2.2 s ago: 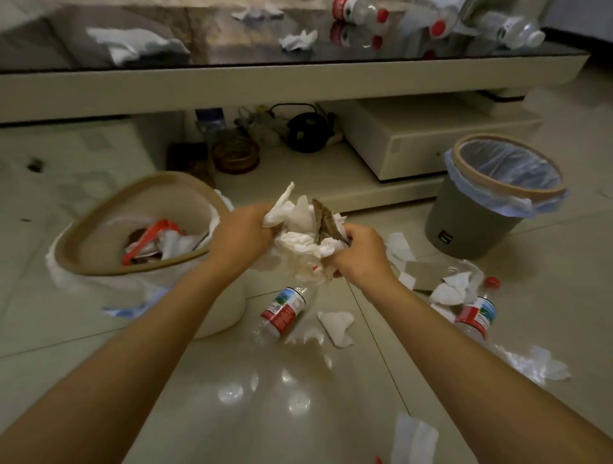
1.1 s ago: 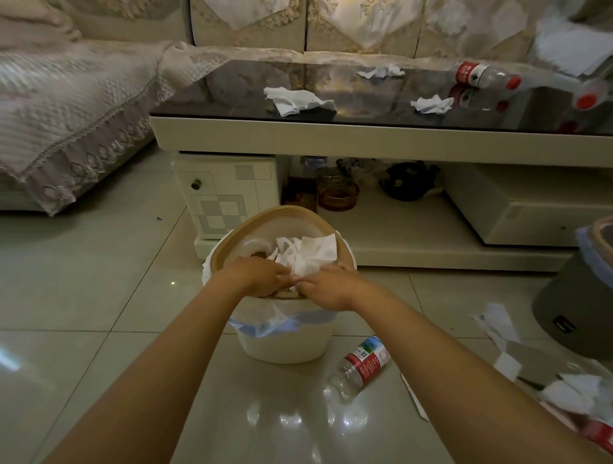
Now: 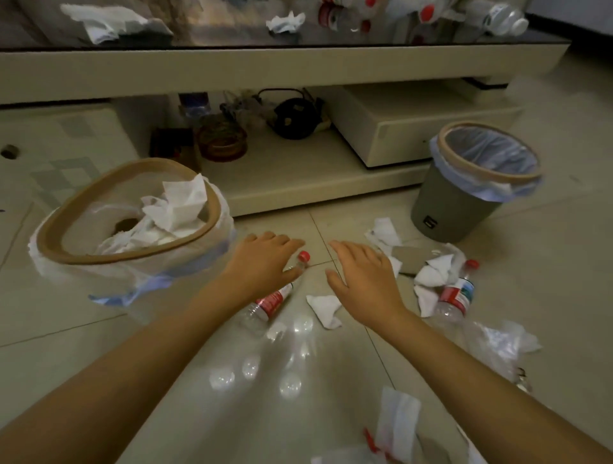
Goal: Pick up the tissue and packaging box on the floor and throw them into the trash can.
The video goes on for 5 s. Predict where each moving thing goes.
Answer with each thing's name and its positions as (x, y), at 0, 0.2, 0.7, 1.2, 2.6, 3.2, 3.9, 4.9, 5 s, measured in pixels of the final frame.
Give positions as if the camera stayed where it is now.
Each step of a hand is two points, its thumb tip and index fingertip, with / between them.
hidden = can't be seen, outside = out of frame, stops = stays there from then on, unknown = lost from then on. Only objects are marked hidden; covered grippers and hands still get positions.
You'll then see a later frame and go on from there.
small white tissue: (325, 309) (325, 309) (325, 309) (335, 306) (398, 276) (385, 262) (390, 273) (253, 194) (216, 189)
folded white tissue: (394, 265) (394, 265) (394, 265) (394, 265) (401, 264) (393, 266) (401, 280) hidden hidden
brown cardboard packaging box: (414, 258) (414, 258) (414, 258) (414, 258) (414, 258) (395, 238) (403, 245) (259, 144) (215, 133)
crumpled white tissues: (436, 274) (436, 274) (436, 274) (436, 274) (453, 272) (449, 264) (421, 267) (287, 196) (259, 192)
left hand: (308, 262)/(308, 231) (341, 279)/(345, 251) (355, 308)/(371, 279) (342, 302)/(342, 292) (403, 275)/(391, 260) (386, 256)/(373, 225) (388, 261)/(382, 258) (242, 184)/(235, 184) (200, 178)/(195, 176)
right hand: (328, 268)/(331, 238) (369, 292)/(372, 264) (429, 326)/(436, 304) (411, 311)/(416, 295) (439, 293)/(434, 280) (426, 272)/(428, 271) (420, 270)/(424, 258) (299, 214)/(296, 195) (270, 208)/(267, 189)

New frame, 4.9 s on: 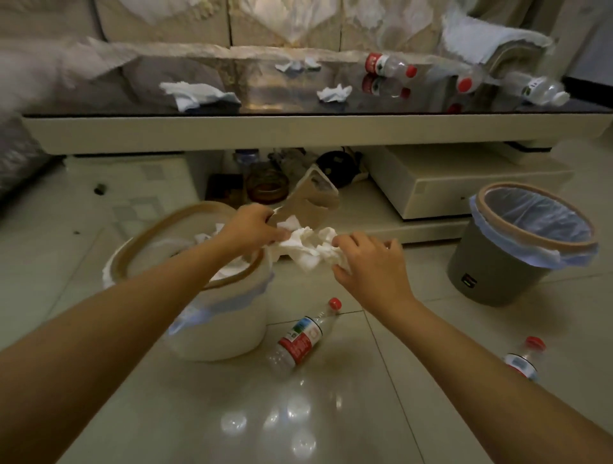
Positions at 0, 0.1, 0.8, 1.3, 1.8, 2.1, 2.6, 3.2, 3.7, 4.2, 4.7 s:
small white tissue: (299, 243) (266, 235) (186, 270) hidden hidden hidden hidden hidden hidden hidden hidden
brown cardboard packaging box: (309, 199) (272, 188) (183, 237) (179, 242) stops
crumpled white tissues: (330, 249) (305, 243) (219, 238) (238, 245) stops
clear plastic wrapper: (555, 439) (555, 439) (555, 439) (555, 439) (555, 439) (555, 439) (555, 439) (555, 439) (522, 446) (502, 429) (452, 359)
long white tissue: outside outside outside outside outside outside outside outside outside outside (477, 414)
left hand: (292, 234)/(285, 233) (257, 227)/(253, 224) (176, 254)/(181, 247) (251, 248)/(247, 213) (369, 309)/(365, 270) (439, 353)/(435, 310) (524, 452)/(525, 400) outside outside (517, 463)/(524, 458) (437, 373)/(452, 371)
right hand: (340, 266)/(339, 249) (314, 259)/(313, 241) (200, 264)/(205, 233) (262, 265)/(261, 239) (401, 326)/(410, 292) (471, 384)/(480, 359) outside/(576, 457) outside outside outside (511, 422)/(500, 394)

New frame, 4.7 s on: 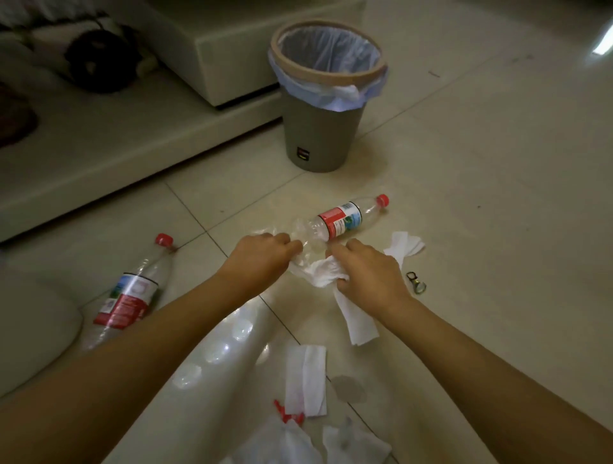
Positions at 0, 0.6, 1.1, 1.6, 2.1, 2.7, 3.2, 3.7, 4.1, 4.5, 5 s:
clear plastic wrapper: (292, 241) (3, 187) outside outside hidden hidden hidden hidden hidden hidden hidden
long white tissue: (330, 276) (138, 215) outside outside outside outside stops
folded white tissue sheet: (306, 379) (306, 379) (306, 379) (306, 379) (306, 379) (306, 379) (306, 379) (306, 379) (306, 379) (306, 379) (319, 401)
white packet with red tie: (278, 443) (278, 443) (278, 443) (278, 443) (278, 443) (278, 443) (278, 443) (278, 443) (278, 443) (278, 443) (289, 457)
torn white wrapper: (354, 445) (354, 445) (354, 445) (354, 445) (354, 445) (354, 445) (354, 445) (354, 445) (354, 445) (354, 445) outside
left hand: (276, 263)/(289, 253) (25, 224)/(40, 190) outside outside outside outside (182, 326)/(178, 265) (275, 362)/(281, 302) (289, 415)/(298, 337) (301, 444)/(319, 357) (280, 409)/(301, 379)
right hand: (341, 273)/(330, 253) (136, 223)/(112, 190) outside outside outside outside (204, 300)/(204, 249) (303, 357)/(300, 312) (307, 387)/(305, 336) (321, 431)/(323, 357) (337, 449)/(322, 364)

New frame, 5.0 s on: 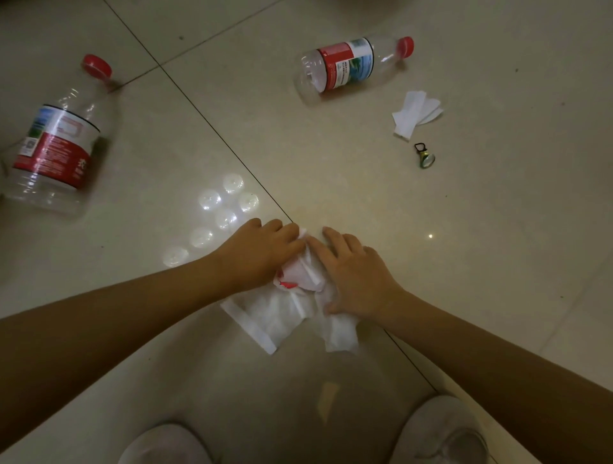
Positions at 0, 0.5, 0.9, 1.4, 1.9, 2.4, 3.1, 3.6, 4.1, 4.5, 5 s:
folded white tissue sheet: (303, 268) (292, 236) (291, 238) (337, 187) (385, 151) (370, 146) (344, 126) (107, 9) hidden hidden hidden
white packet with red tie: (270, 314) (266, 275) (263, 273) hidden hidden hidden hidden hidden hidden hidden hidden
torn white wrapper: (337, 320) (326, 282) (332, 239) (372, 198) (404, 161) (412, 125) (381, 137) (226, 40) hidden hidden hidden
white paper strips: (416, 113) (416, 113) (416, 113) (416, 113) (416, 113) (418, 103) (371, 117) (225, 25) outside hidden hidden
metal pull tab: (424, 156) (424, 156) (424, 156) (424, 156) hidden hidden (382, 112) outside outside hidden hidden
left hand: (262, 274)/(284, 247) (258, 229)/(260, 223) (253, 282)/(292, 228) (307, 188)/(321, 174) (352, 165)/(364, 147) (343, 161)/(353, 139) (307, 150)/(320, 125) (108, 63)/(100, 25) outside unknown
right hand: (319, 308)/(308, 232) (333, 259)/(324, 246) (351, 222)/(338, 209) (393, 183)/(384, 155) (411, 153)/(423, 136) (426, 113)/(420, 109) (384, 136)/(374, 120) (237, 50)/(217, 25) outside unknown

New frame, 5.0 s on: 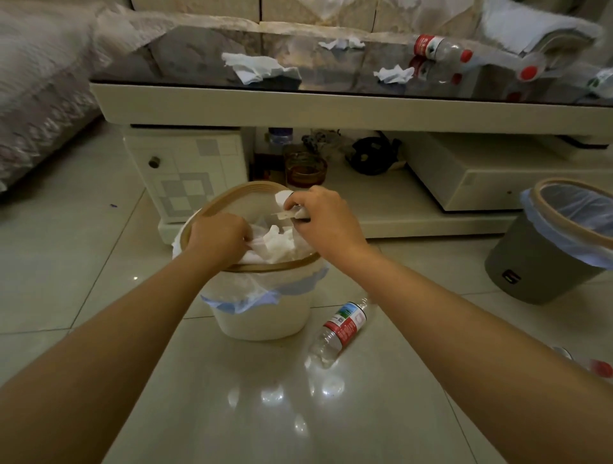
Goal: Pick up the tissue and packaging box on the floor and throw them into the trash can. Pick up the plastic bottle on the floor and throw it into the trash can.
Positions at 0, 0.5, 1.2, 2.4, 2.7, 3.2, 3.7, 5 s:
folded white tissue sheet: (253, 247) (228, 246) (228, 246) hidden hidden hidden hidden hidden
torn white wrapper: (293, 212) (253, 239) hidden hidden hidden hidden hidden hidden
white paper strips: (284, 198) (264, 222) hidden hidden hidden hidden hidden hidden
red-capped plastic bottle: (343, 324) (343, 324) (343, 324) (358, 318) (378, 321) (438, 318) (476, 314) (505, 320)
left hand: (252, 241)/(250, 241) (241, 207)/(240, 189) (311, 218)/(305, 206) (361, 331)/(362, 297) (383, 335)/(374, 300) (447, 338)/(434, 292) (486, 331)/(471, 287) (519, 336)/(497, 293)
right hand: (294, 218)/(284, 205) (257, 226)/(262, 207) (313, 240)/(316, 220) (474, 353)/(482, 325) (483, 322)/(490, 297) (517, 336)/(528, 315) (540, 344)/(544, 330) (556, 371)/(569, 332)

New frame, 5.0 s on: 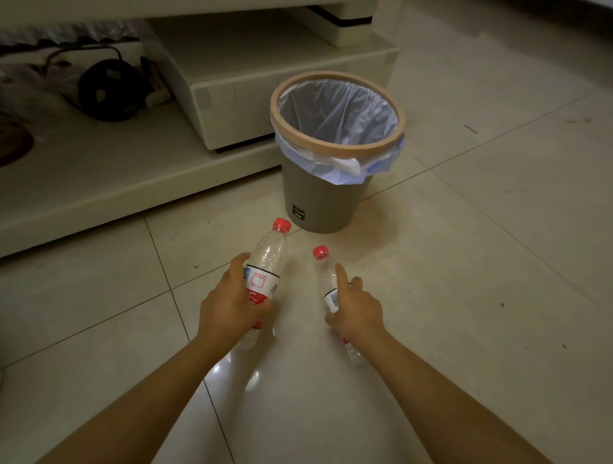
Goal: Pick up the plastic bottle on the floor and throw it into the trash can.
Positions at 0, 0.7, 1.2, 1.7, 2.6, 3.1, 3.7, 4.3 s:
red-capped plastic bottle: (260, 284) (272, 134) (298, 81) (313, 131) (302, 166) stops
red-capped plastic bottle: (336, 301) (337, 173) (337, 82) (339, 117) (326, 144) (324, 129) stops
left hand: (274, 298)/(247, 253) (307, 131)/(252, 59) (331, 52)/(295, 12) (329, 96)/(304, 75) (305, 91)/(291, 70) (244, 50)/(238, 50) (184, 33)/(182, 37) outside
right hand: (329, 315)/(340, 264) (330, 175)/(353, 104) (322, 62)/(357, 16) (319, 101)/(339, 82) (326, 116)/(330, 91) (279, 61)/(277, 61) (202, 12)/(205, 13) outside

